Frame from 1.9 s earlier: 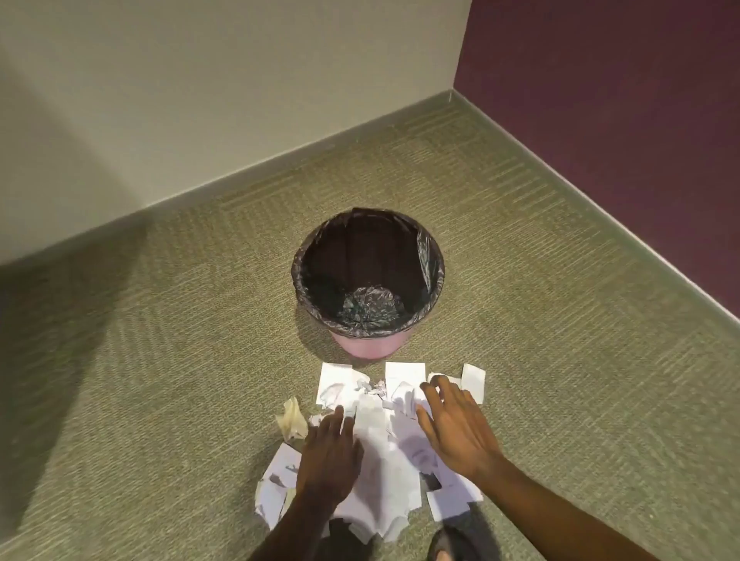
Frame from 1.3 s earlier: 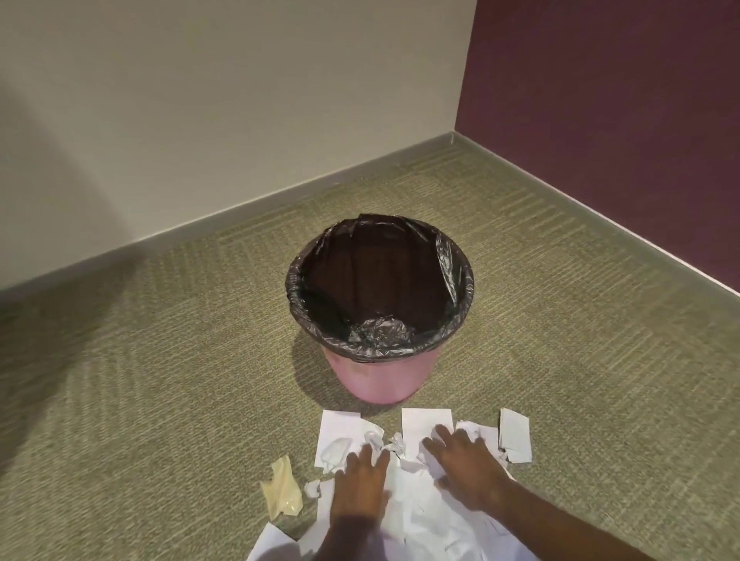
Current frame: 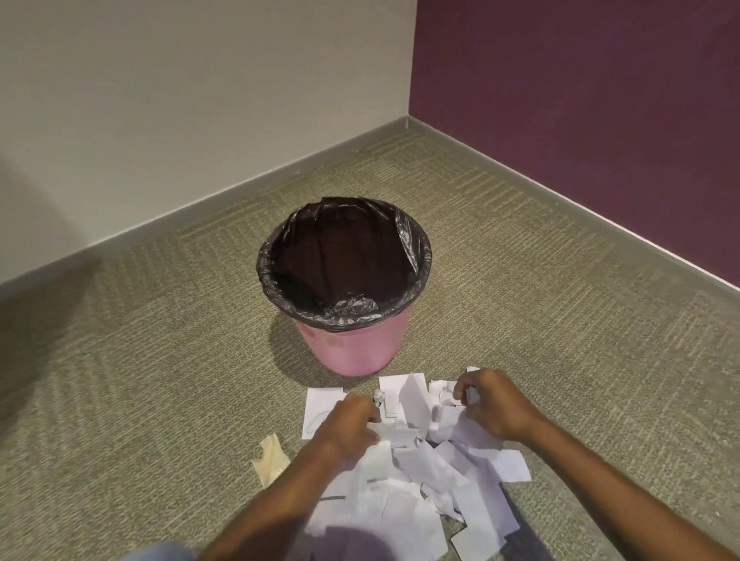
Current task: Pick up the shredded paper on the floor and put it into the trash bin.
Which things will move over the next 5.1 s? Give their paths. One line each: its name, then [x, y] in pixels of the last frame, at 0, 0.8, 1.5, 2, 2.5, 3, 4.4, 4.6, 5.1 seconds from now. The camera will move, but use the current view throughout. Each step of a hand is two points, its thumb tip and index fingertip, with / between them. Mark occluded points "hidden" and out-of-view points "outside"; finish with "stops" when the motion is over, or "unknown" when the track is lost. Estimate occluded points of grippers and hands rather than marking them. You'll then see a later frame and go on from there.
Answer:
bunch of white paper scraps: [391, 434] [322, 238] hidden hidden hidden hidden hidden hidden hidden
bunch of white paper scraps: [460, 425] [380, 208] hidden hidden hidden hidden hidden hidden hidden
bunch of white paper scraps: [323, 411] [323, 411] [323, 411] [323, 411] [339, 412] [347, 413] [282, 231] [306, 225] hidden
bunch of white paper scraps: hidden hidden hidden hidden hidden [389, 417] [366, 247] [356, 250] [348, 242]
left hand: [372, 436]/[365, 435] [304, 226]/[302, 215] [284, 240]/[293, 256] [350, 422]/[324, 394] [347, 450]/[337, 388] [348, 434]/[342, 399] [259, 244]/[274, 225] [283, 232]/[293, 225] [314, 246]/[308, 233]
right hand: [478, 407]/[462, 405] [389, 201]/[382, 187] [373, 223]/[367, 209] [408, 433]/[414, 400] [392, 437]/[353, 403] [409, 423]/[390, 411] [363, 222]/[357, 213] [355, 233]/[348, 225] [350, 261]/[337, 244]

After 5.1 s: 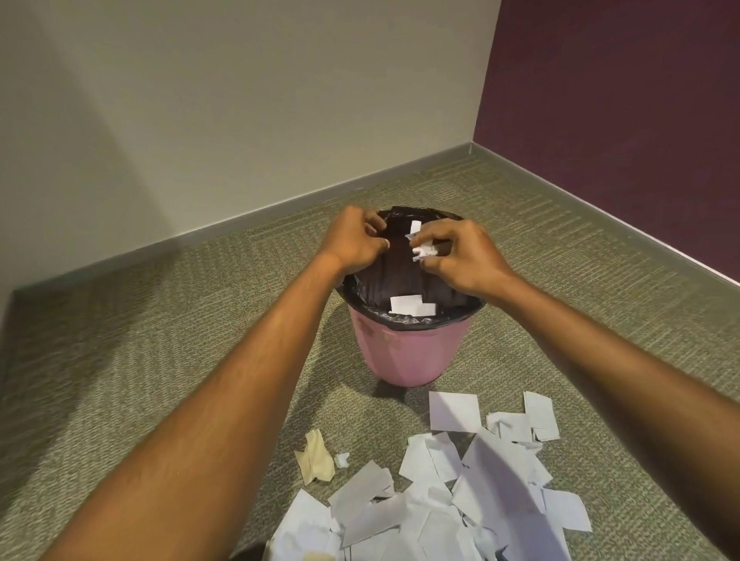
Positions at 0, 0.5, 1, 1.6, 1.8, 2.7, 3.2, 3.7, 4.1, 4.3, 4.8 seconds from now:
square white paper piece: [454, 412] [454, 412] [454, 412] [454, 412] [454, 412] [454, 412] [454, 412] [454, 412] [437, 410] [431, 408] [443, 425]
bunch of white paper scraps: [429, 457] [429, 457] [429, 457] [457, 448] [456, 442] [405, 251] hidden hidden hidden hidden hidden
bunch of white paper scraps: hidden hidden [496, 455] [500, 443] [514, 443] [474, 244] [444, 239] hidden hidden hidden hidden
left hand: [387, 245]/[382, 232] [431, 380]/[418, 392] [453, 513]/[441, 438] [440, 456]/[436, 449] [437, 442]/[437, 439] [381, 239]/[389, 230] [380, 258]/[368, 246] [312, 351]/[302, 349] [351, 448]/[319, 418] [348, 455]/[338, 428] [347, 442]/[356, 438]
right hand: [422, 262]/[411, 244] [500, 290]/[495, 278] [485, 483]/[494, 414] [508, 445]/[503, 435] [513, 429]/[515, 421] [479, 226]/[487, 219] [470, 251]/[465, 225] [513, 304]/[509, 302] [437, 424]/[446, 390] [433, 429]/[437, 391] [441, 433]/[451, 424]

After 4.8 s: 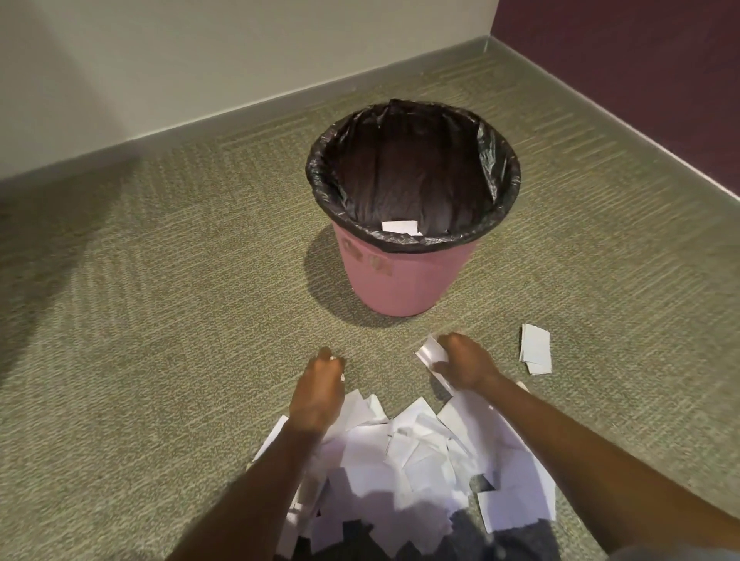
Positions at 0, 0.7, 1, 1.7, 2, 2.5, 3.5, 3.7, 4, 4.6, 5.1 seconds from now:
crumpled yellow paper: hidden [387, 350] [386, 233] [388, 217] hidden hidden hidden hidden hidden hidden hidden
square white paper piece: [434, 356] [494, 333] [533, 280] [426, 185] hidden hidden hidden hidden hidden hidden hidden
small folded white paper: [535, 348] [515, 333] [538, 283] [433, 174] hidden hidden hidden hidden hidden hidden hidden
bunch of white paper scraps: hidden hidden hidden hidden hidden [406, 430] [423, 408] [427, 374] [408, 181] [391, 221] hidden
bunch of white paper scraps: hidden hidden hidden [477, 426] [477, 426] [471, 421] [492, 388] [529, 346] [526, 209] [418, 210] hidden
left hand: [330, 372]/[340, 367] [407, 355]/[422, 338] [412, 230]/[421, 203] [385, 136]/[386, 120] [356, 130]/[364, 138] [418, 456]/[407, 397] [415, 394]/[417, 389] [411, 355]/[411, 350] [370, 180]/[365, 173] [370, 164]/[375, 149] [365, 417]/[363, 387]
right hand: [430, 363]/[441, 355] [508, 350]/[516, 340] [539, 301]/[542, 288] [438, 169]/[441, 135] [445, 158]/[435, 149] [474, 422]/[473, 375] [503, 367]/[517, 375] [536, 318]/[542, 318] [545, 192]/[552, 171] [474, 179]/[474, 160] [439, 410]/[437, 392]

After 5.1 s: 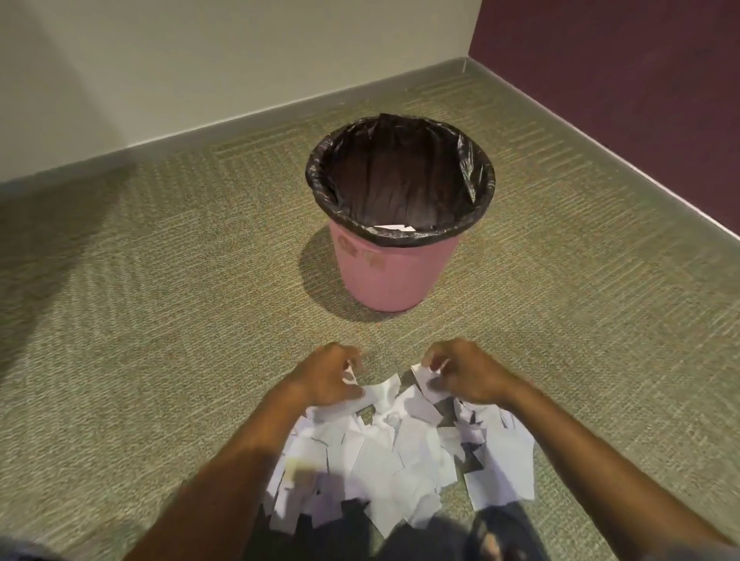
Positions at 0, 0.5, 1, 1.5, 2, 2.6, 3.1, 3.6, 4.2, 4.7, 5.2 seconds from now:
bunch of white paper scraps: [345, 396] [345, 396] [358, 408] [356, 355] [332, 211] [366, 156] hidden hidden hidden hidden hidden
bunch of white paper scraps: hidden [408, 438] [413, 426] [430, 373] [456, 281] [436, 162] hidden hidden hidden hidden hidden
bunch of white paper scraps: hidden hidden hidden hidden hidden hidden hidden hidden [357, 439] [363, 432] [373, 370]
bunch of white paper scraps: hidden hidden hidden hidden hidden hidden hidden hidden [367, 396] [390, 395] [434, 370]
left hand: [361, 398]/[359, 373] [357, 479]/[359, 406] [338, 411]/[353, 396] [347, 369]/[347, 362] [339, 235]/[332, 207] [371, 182]/[362, 153] [304, 184]/[298, 173] [351, 403]/[321, 367] [339, 465]/[345, 420] [348, 426]/[344, 413] [351, 361]/[348, 354]
right hand: [428, 390]/[426, 375] [407, 474]/[399, 408] [416, 425]/[428, 421] [435, 361]/[440, 359] [466, 263]/[459, 243] [447, 151]/[445, 145] [440, 163]/[431, 165] [417, 370]/[427, 351] [385, 423]/[372, 388] [406, 400]/[393, 400] [436, 351]/[435, 349]

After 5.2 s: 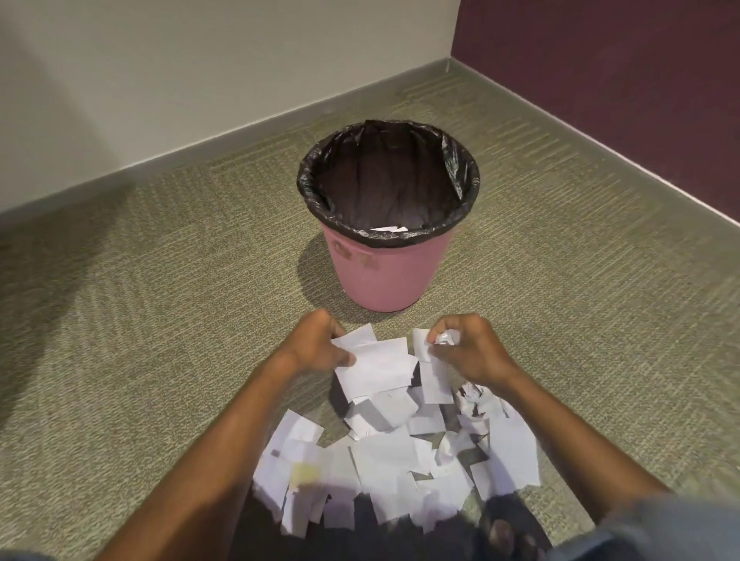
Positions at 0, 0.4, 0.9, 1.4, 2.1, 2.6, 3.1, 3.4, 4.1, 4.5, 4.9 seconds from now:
bunch of white paper scraps: [375, 367] [374, 296] [349, 146] [356, 195] hidden hidden hidden hidden hidden hidden hidden
bunch of white paper scraps: [434, 363] [447, 293] [433, 142] [417, 168] hidden hidden hidden hidden hidden hidden hidden
bunch of white paper scraps: hidden [425, 411] [425, 411] [425, 411] [425, 411] [425, 411] [437, 419] [440, 408] [419, 335] [371, 189] [350, 160]
crumpled white paper scraps: hidden hidden hidden [473, 402] [473, 402] [473, 402] [466, 399] [470, 396] [484, 300] [446, 200] [424, 164]
left hand: [353, 359]/[349, 354] [343, 281]/[344, 272] [325, 164]/[312, 154] [348, 180]/[341, 164] [410, 375]/[400, 347] [428, 428]/[408, 364] [410, 403]/[429, 386] [412, 389]/[425, 391] [408, 335]/[405, 326] [364, 193]/[354, 187] [354, 164]/[340, 141]
right hand: [434, 345]/[433, 343] [450, 274]/[452, 269] [447, 131]/[449, 120] [416, 162]/[418, 147] [484, 303]/[481, 300] [488, 428]/[488, 358] [490, 405]/[475, 381] [490, 399]/[478, 390] [495, 311]/[482, 295] [450, 217]/[439, 196] [431, 175]/[427, 156]

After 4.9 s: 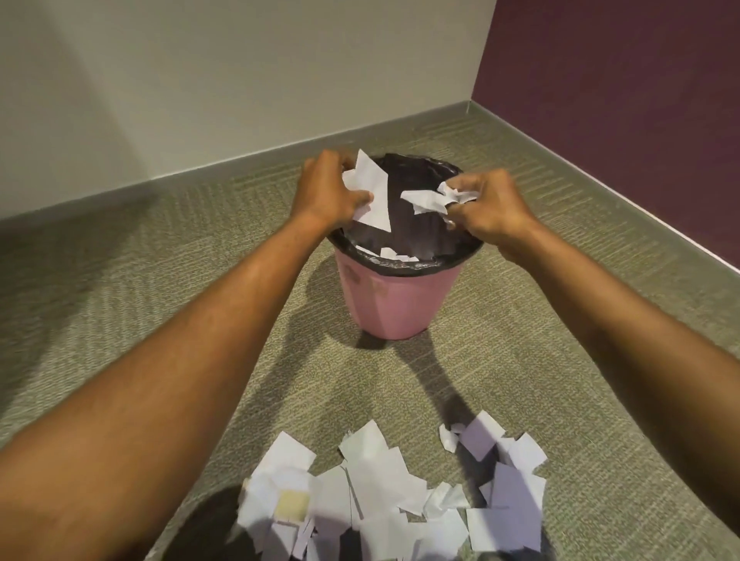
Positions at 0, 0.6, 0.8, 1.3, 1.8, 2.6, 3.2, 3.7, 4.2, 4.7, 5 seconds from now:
small white paper scraps: [480, 435] [480, 435] [480, 435] [480, 435] [488, 431] [488, 437] [485, 441] [475, 433] [421, 350] [373, 191] [375, 231]
bunch of white paper scraps: hidden [522, 471] [522, 471] [522, 471] [518, 466] [518, 469] [518, 476] [525, 454] [510, 336] [430, 209] [418, 219]
left hand: [370, 194]/[359, 172] [384, 196]/[372, 197] [415, 260]/[396, 284] [452, 404]/[456, 392] [474, 460]/[477, 427] [471, 447]/[485, 410] [472, 443]/[486, 414] [472, 436]/[469, 410] [413, 364]/[418, 352] [362, 214]/[369, 190] [369, 226]/[365, 191]
right hand: [445, 210]/[441, 192] [447, 213]/[436, 198] [475, 233]/[465, 228] [530, 452]/[520, 413] [513, 487]/[507, 434] [510, 471]/[508, 430] [533, 463]/[518, 451] [530, 439]/[534, 436] [516, 323]/[515, 315] [445, 203]/[450, 191] [416, 179]/[424, 203]

